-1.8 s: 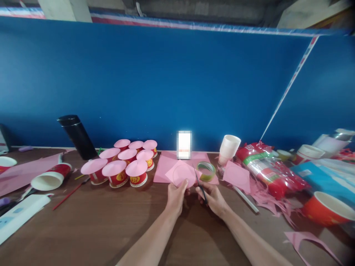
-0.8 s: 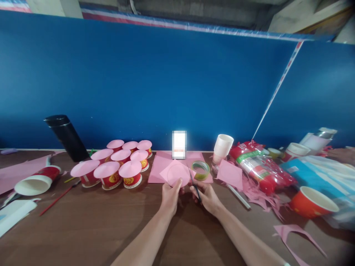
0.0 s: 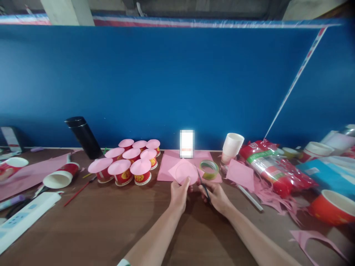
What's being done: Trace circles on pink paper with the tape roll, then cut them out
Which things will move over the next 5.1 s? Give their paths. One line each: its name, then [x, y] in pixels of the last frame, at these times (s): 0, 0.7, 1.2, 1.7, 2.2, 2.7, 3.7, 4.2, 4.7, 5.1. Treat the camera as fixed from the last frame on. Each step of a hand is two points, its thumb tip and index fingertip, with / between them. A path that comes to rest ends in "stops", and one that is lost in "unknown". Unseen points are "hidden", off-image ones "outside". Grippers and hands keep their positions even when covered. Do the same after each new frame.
black-handled scissors: [204, 185] [237, 160] [204, 183] [205, 183] [204, 185] [208, 177] [209, 181] [209, 179] [209, 179] [206, 182]
right hand: [198, 186]/[197, 188] [229, 165]/[223, 160] [199, 186]/[198, 185] [201, 187]/[203, 177] [200, 186]/[201, 179] [203, 181]/[205, 177] [202, 187]/[206, 181] [202, 183]/[205, 178] [204, 181]/[204, 180] [201, 183]/[201, 180]

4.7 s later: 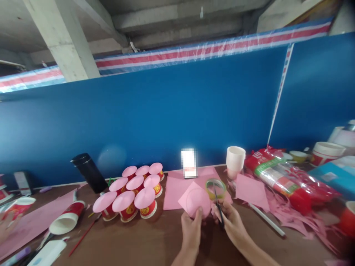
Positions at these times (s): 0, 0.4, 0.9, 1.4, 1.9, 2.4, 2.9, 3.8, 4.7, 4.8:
black-handled scissors: [218, 205] [215, 210] [216, 211] [215, 215] stops
right hand: [213, 208]/[213, 205] [209, 211]/[210, 207] [212, 217]/[211, 211] [211, 218]/[208, 212] [211, 217]/[207, 214] stops

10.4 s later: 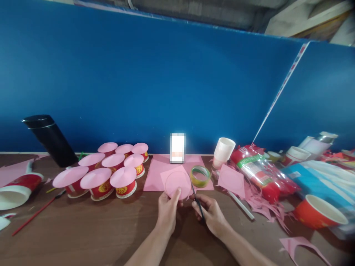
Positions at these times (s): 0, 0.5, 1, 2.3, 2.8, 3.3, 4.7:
pink paper piece with traced circle: [177, 183] [177, 183] [178, 184] [181, 186] [185, 188] [184, 187] [181, 185]
black-handled scissors: [197, 199] [198, 194] [200, 194] [201, 205] [189, 176] [183, 221] [190, 208]
left hand: [181, 187]/[180, 195] [181, 188]/[180, 191] [184, 191]/[182, 194] [184, 195]/[184, 196] [187, 200]/[187, 201] [185, 196]/[185, 202] [188, 194]/[186, 198]
right hand: [193, 202]/[189, 200] [194, 198]/[191, 195] [196, 198]/[193, 191] [196, 210]/[195, 199] [180, 187]/[177, 166] [184, 229]/[177, 211] [183, 216]/[180, 195]

